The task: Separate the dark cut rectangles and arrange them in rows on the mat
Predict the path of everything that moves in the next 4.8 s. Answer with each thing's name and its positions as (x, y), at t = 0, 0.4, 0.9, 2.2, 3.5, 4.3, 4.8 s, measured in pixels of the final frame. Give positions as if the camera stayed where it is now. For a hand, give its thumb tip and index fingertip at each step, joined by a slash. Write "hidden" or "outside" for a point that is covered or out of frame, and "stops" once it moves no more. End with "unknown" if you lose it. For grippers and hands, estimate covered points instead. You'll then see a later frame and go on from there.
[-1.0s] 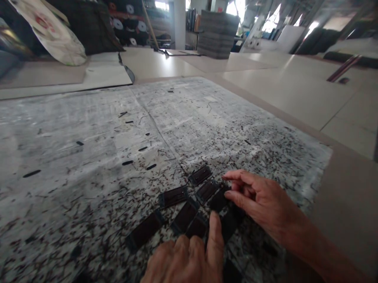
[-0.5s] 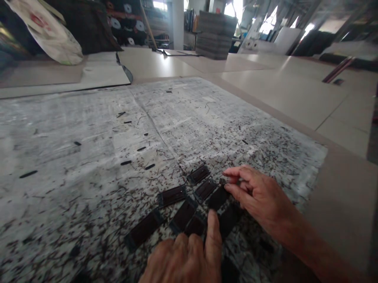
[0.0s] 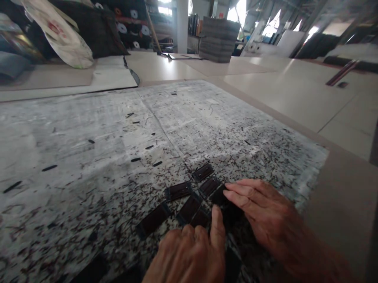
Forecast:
black cut rectangle: hidden hidden hidden hidden (243, 276) (222, 260) (217, 258)
stack of black rectangles: hidden hidden hidden outside (197, 267) outside outside
right hand: (247, 202)/(225, 196) (243, 216)/(220, 198) (240, 217)/(216, 203) outside outside/(260, 278) (240, 266)/(231, 275) (233, 266)/(225, 275)

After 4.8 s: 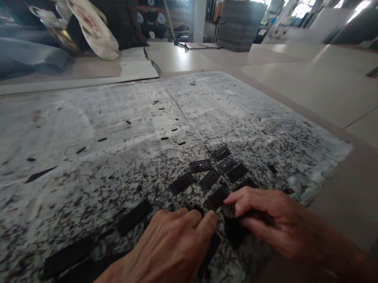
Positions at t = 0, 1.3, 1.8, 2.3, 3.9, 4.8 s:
black cut rectangle: (232, 211) (219, 203) (212, 201) (209, 199) (215, 197) (214, 200)
stack of black rectangles: (211, 245) (199, 219) (197, 216) (196, 213) stops
left hand: (197, 236)/(210, 236) (213, 257)/(214, 244) unknown
right hand: (245, 218)/(238, 221) (225, 202)/(222, 209) (223, 200)/(219, 207) (221, 199)/(217, 205) (244, 193)/(225, 189) (232, 226)/(213, 202)

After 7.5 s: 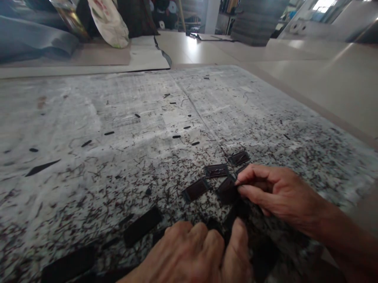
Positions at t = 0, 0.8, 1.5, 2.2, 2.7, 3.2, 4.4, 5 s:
black cut rectangle: (232, 191) (226, 188) (225, 187) (225, 187) (227, 187) (224, 187) (224, 189) (227, 197)
stack of black rectangles: (214, 226) hidden hidden hidden hidden hidden hidden (186, 215)
left hand: (226, 251)/(239, 227) (226, 245)/(230, 205) (224, 238)/(225, 203) (220, 238)/(224, 203) (217, 236)/(223, 203) unknown
right hand: (239, 189)/(239, 192) (239, 185)/(235, 186) (239, 183)/(236, 188) (238, 177)/(234, 182) (264, 187)/(240, 181) (250, 197)/(228, 182) (242, 208)/(224, 191) (253, 211)/(234, 200)

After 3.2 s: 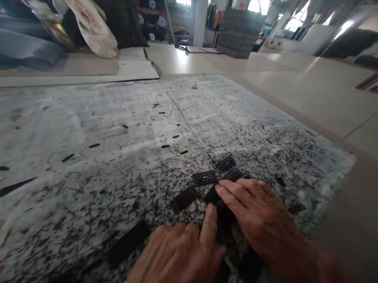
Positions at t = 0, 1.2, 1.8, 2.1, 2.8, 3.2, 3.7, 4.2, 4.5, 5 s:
black cut rectangle: (213, 195) (213, 196) (214, 204) (214, 204) hidden hidden hidden hidden hidden hidden
black cut rectangle: hidden hidden hidden hidden (223, 228) (218, 221) (224, 204) (206, 199) (214, 206) (186, 203)
stack of black rectangles: hidden hidden (172, 228) (171, 238) (195, 237) (195, 226) (195, 223) (173, 226) (179, 211) (143, 234)
right hand: (237, 203)/(216, 189) (230, 215)/(213, 198) (239, 217)/(222, 207) outside (216, 249)/(225, 249) (223, 233)/(231, 231) (236, 202)/(236, 203) (217, 198)/(219, 195) (222, 208)/(222, 200) (199, 193)/(198, 196)

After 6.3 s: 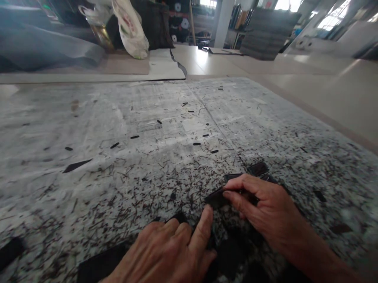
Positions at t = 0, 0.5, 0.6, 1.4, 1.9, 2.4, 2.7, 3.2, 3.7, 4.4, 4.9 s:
stack of black rectangles: (180, 218) (179, 217) (179, 217) (179, 216) (179, 217) (180, 216) (182, 216) (204, 240) (196, 225) (192, 272) outside
right hand: (230, 191)/(224, 194) (231, 189)/(222, 183) (230, 188)/(222, 182) (252, 202)/(229, 199) (243, 216)/(220, 199) (231, 219)/(211, 203) (231, 219)/(209, 206) (241, 213)/(218, 201) (246, 234)/(229, 223) (229, 271)/(231, 280) outside

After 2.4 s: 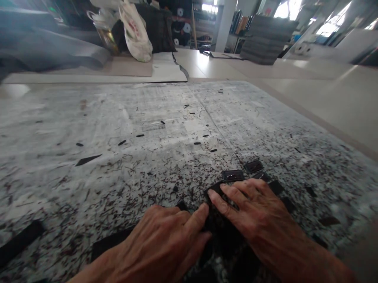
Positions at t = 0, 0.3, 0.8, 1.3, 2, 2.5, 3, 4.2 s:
black cut rectangle: hidden hidden hidden hidden hidden (262, 263) (280, 185) (260, 176)
stack of black rectangles: (182, 207) (184, 206) (204, 226) (197, 209) (194, 244) (234, 266) hidden hidden
left hand: (200, 236)/(208, 215) (203, 232)/(205, 223) (201, 228)/(203, 230) (200, 199)/(183, 225) (231, 254)/(220, 270) (268, 264)/outside (272, 223)/(264, 239) (250, 208)/(256, 185)
right hand: (228, 209)/(211, 195) (228, 209)/(208, 198) (238, 204)/(216, 193) (241, 219)/(226, 210) (225, 248)/(226, 254) (265, 281)/(264, 276) (290, 182)/(283, 183) (269, 173)/(266, 176)

